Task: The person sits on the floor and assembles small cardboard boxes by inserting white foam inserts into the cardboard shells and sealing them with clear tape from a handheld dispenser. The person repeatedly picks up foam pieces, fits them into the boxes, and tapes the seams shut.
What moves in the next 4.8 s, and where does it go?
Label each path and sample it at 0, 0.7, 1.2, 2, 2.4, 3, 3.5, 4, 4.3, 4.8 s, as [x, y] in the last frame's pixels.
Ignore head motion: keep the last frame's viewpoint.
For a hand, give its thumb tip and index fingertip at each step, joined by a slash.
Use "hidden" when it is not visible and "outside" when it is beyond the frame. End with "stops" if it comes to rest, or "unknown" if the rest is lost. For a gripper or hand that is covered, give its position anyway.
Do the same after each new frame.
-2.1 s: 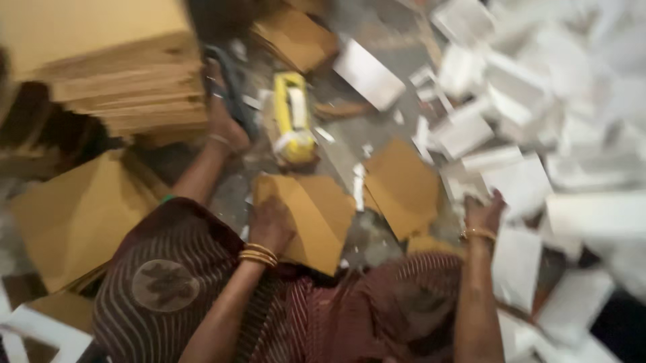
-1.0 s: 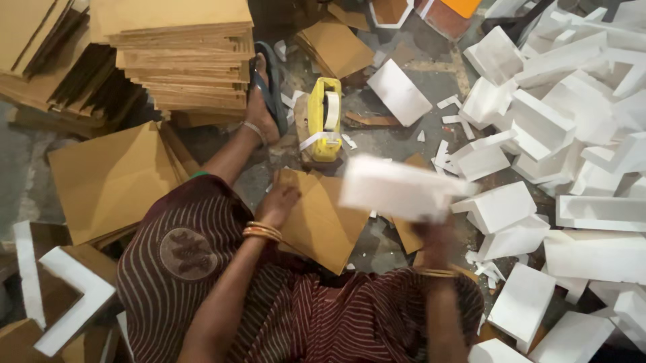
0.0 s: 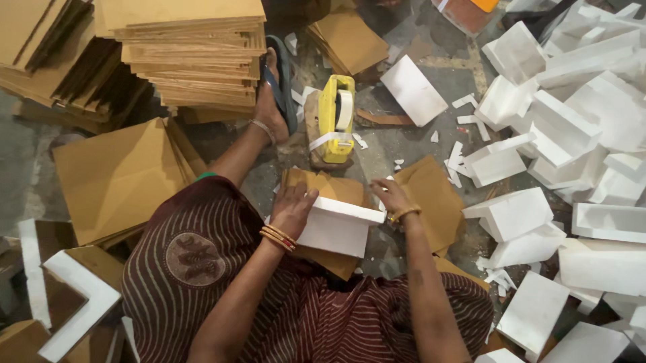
white L-shaped foam piece: [336, 224] [334, 229] [333, 227] [346, 241] [342, 260] [342, 243] [337, 225] [331, 218] [331, 209] [331, 209]
brown cardboard sheet: [338, 191] [338, 191] [338, 191] [330, 199] [324, 208] [330, 190] [333, 190] [334, 184] [334, 173] [334, 175]
left hand: [307, 202]/[313, 196] [306, 205]/[312, 199] [307, 208]/[313, 202] [316, 227]/[322, 219] [316, 239]/[320, 234] [314, 227]/[320, 218] [307, 204]/[317, 191] [309, 204]/[301, 177] [315, 203]/[299, 173] [311, 203]/[308, 176]
right hand: [373, 187]/[373, 183] [360, 208]/[366, 190] [360, 202]/[358, 192] [361, 187]/[365, 180] [361, 203]/[366, 183] [380, 191]/[381, 182] [363, 205]/[365, 200] [355, 217]/[363, 199] [348, 203]/[373, 174] [349, 202]/[359, 180]

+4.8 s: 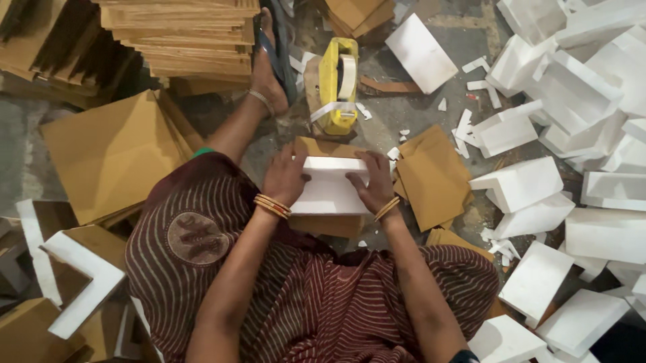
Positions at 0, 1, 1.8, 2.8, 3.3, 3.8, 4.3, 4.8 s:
white L-shaped foam piece: [329, 185] [330, 185] [333, 190] [333, 194] [334, 192] [333, 169] [336, 180] [334, 175]
brown cardboard sheet: [331, 150] [327, 151] [332, 158] [335, 160] [333, 158] [321, 161] [317, 168] [324, 160]
creased brown cardboard sheet: [434, 179] [434, 179] [434, 179] [443, 172] [429, 166] [328, 210] [313, 210] [323, 200]
left hand: [308, 179]/[305, 150] [305, 175]/[308, 159] [309, 181]/[311, 164] [312, 189]/[314, 171] [315, 187]/[314, 172] [316, 184]/[316, 163] [322, 197]/[313, 172] [307, 189]/[308, 174]
right hand: [348, 176]/[358, 153] [366, 156]/[376, 138] [358, 188]/[367, 167] [458, 187]/[469, 180] [418, 198]/[416, 186] [347, 224]/[339, 211] [325, 223]/[317, 199] [357, 193]/[375, 165]

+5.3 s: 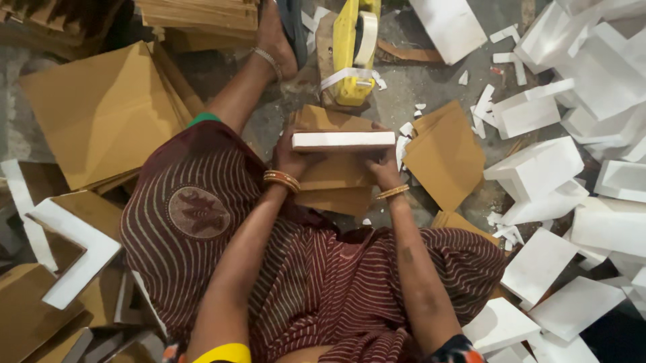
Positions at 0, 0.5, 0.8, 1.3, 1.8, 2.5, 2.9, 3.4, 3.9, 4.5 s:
white L-shaped foam piece: [342, 141] [338, 132] [334, 130] [331, 128] [333, 129] [334, 129] [334, 131] [333, 129] [332, 129] [343, 137]
creased brown cardboard sheet: [336, 168] [331, 161] [337, 158] [332, 156] [336, 161] [338, 161] [338, 162] [337, 160] [335, 158] [339, 167]
left hand: [327, 153]/[308, 130] [317, 142]/[314, 115] [318, 132]/[318, 123] [318, 133]/[318, 120] [322, 138]/[322, 121] [318, 137]/[322, 119] [317, 141]/[321, 118] [316, 138]/[322, 119] [318, 141]/[322, 121] [324, 142]/[333, 126]
right hand: [364, 158]/[377, 128] [360, 156]/[368, 134] [379, 139]/[374, 121] [378, 99]/[376, 97] [370, 148]/[369, 147] [377, 156]/[385, 137] [366, 146]/[374, 122] [381, 134]/[379, 105] [363, 105]/[369, 80] [377, 137]/[377, 120]

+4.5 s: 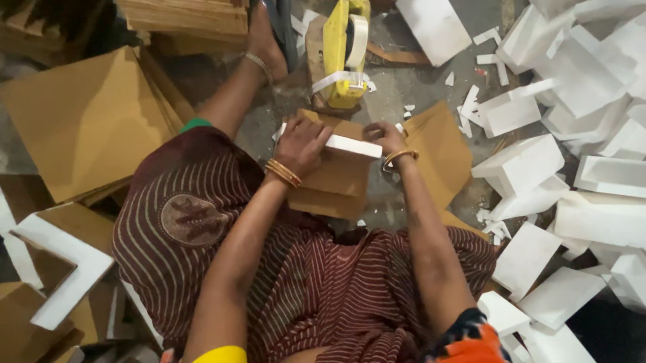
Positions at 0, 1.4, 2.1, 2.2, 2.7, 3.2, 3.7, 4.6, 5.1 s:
white L-shaped foam piece: [338, 144] [366, 145] [365, 135] [360, 138] [364, 145] [371, 162] [381, 142] [341, 139] [332, 133]
creased brown cardboard sheet: [334, 173] [349, 175] [353, 164] [357, 169] [359, 171] [359, 185] [375, 173] [337, 169] [334, 162]
left hand: [319, 149]/[328, 133] [330, 150]/[331, 129] [336, 150]/[333, 131] [329, 152]/[334, 131] [331, 151]/[332, 136] [339, 161]/[342, 148] [360, 163]/[347, 131] [335, 141]/[342, 122] [326, 137]/[334, 122]
right hand: [368, 143]/[367, 127] [343, 162]/[343, 158] [367, 146]/[366, 146] [375, 128]/[376, 124] [351, 127]/[354, 127] [362, 135]/[371, 128] [402, 174]/[412, 152] [388, 139]/[387, 130] [367, 96]/[363, 97]

